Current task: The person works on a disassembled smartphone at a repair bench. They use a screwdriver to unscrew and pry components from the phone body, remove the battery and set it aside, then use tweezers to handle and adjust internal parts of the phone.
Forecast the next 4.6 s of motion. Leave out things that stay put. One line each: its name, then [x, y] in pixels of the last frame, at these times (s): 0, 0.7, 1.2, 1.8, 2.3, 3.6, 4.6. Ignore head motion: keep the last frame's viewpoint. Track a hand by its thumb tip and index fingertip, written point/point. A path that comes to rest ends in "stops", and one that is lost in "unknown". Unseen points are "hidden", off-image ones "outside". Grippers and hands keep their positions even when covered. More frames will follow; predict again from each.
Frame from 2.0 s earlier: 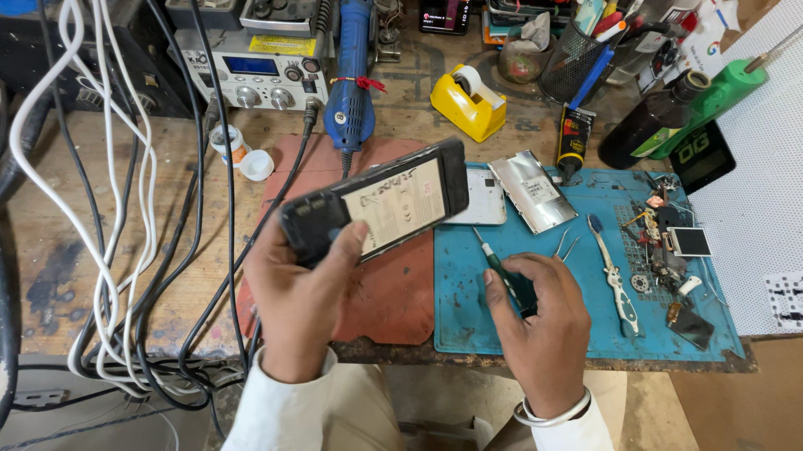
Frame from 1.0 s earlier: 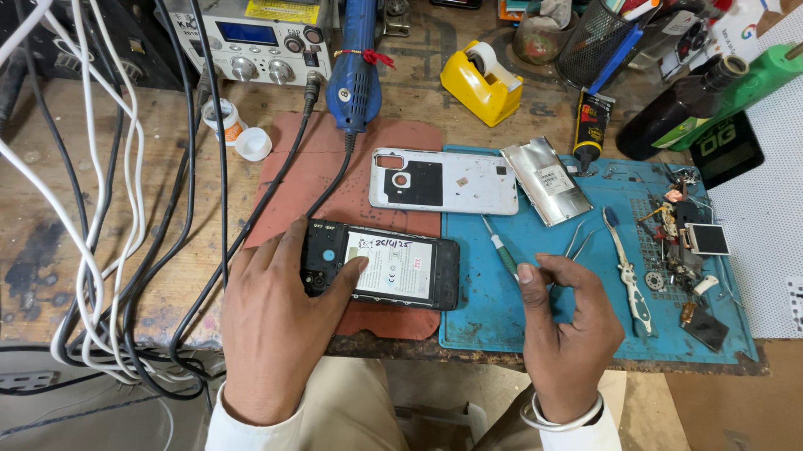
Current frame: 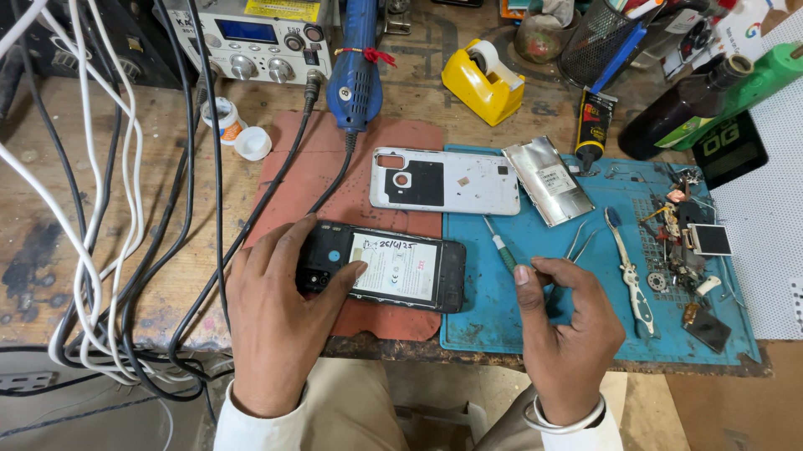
black opened smartphone with white battery: [381, 266] [380, 267] [380, 266] [382, 276] [382, 286] [385, 282] [382, 272]
curved metal tweezers: [576, 249] [566, 265] [665, 291] [571, 329] [551, 332] [505, 357] [534, 328]
black plastic phone speaker cover: [452, 277] [452, 277] [453, 276] [455, 297] [450, 309] [455, 306] [451, 285]
left hand: [358, 268]/[307, 217] [467, 324]/[441, 232] [467, 332]/[439, 225] [456, 342]/[449, 244] [450, 352]/[447, 248] [453, 351]/[453, 246] [448, 330]/[448, 237]
right hand: [524, 270]/[542, 264] [574, 299]/[551, 264] [638, 287]/[669, 279] [537, 321]/[554, 297] [524, 313]/[536, 302] [478, 319]/[502, 323] [498, 297]/[510, 300]

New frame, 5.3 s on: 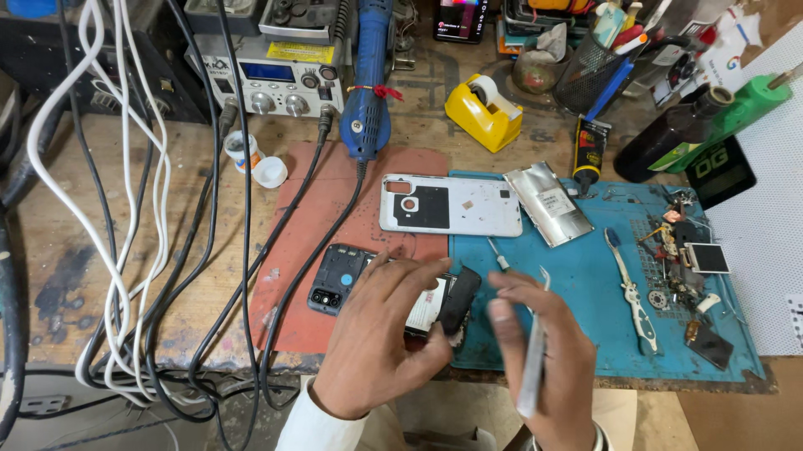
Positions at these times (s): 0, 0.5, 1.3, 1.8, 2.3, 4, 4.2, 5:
curved metal tweezers: [534, 348] [493, 333] [634, 309] [609, 312] [591, 213] hidden hidden [509, 347]
black plastic phone speaker cover: [459, 299] [459, 305] [593, 270] [568, 276] [495, 189] [406, 196] stops
left hand: [437, 333]/[444, 263] [425, 329]/[421, 248] [438, 331]/[441, 277] [443, 329]/[441, 275] [438, 324]/[434, 269] [460, 368]/[464, 335] [463, 369]/[469, 333] [463, 360]/[467, 328]
right hand: [495, 310]/[513, 287] [439, 345]/[487, 304] [675, 274]/[572, 235] [649, 274]/[542, 239] [548, 175]/[531, 190] unknown

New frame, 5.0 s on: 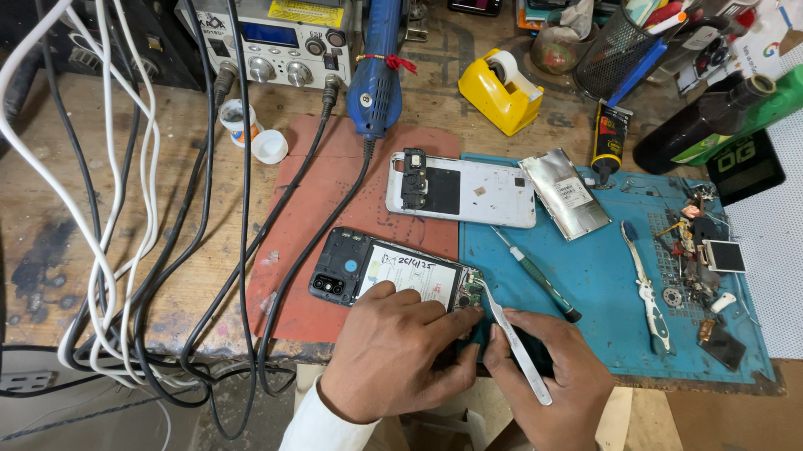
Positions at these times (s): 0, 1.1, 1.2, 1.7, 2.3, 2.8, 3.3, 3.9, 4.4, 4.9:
black opened smartphone with white battery: [395, 277] [397, 277] [397, 277] [397, 277] [397, 277] [397, 280] [381, 286] stops
curved metal tweezers: [513, 340] [531, 351] [525, 353] [511, 357] [522, 354] [557, 321] [538, 323] [512, 319] [493, 318] [488, 314]
left hand: [468, 353]/[473, 320] [463, 340]/[457, 322] [462, 338]/[457, 320] [460, 338]/[460, 316] [461, 335]/[460, 314] [485, 345]/[455, 266] [456, 346]/[450, 270] [443, 353]/[446, 329] stops
right hand: [494, 343]/[515, 314] [509, 348]/[529, 324] [504, 350]/[526, 326] [487, 348]/[509, 329] [502, 345]/[524, 323] [553, 321]/[558, 301] [526, 330]/[541, 301] [498, 328]/[510, 302] [494, 334]/[499, 309] [499, 329]/[498, 307]

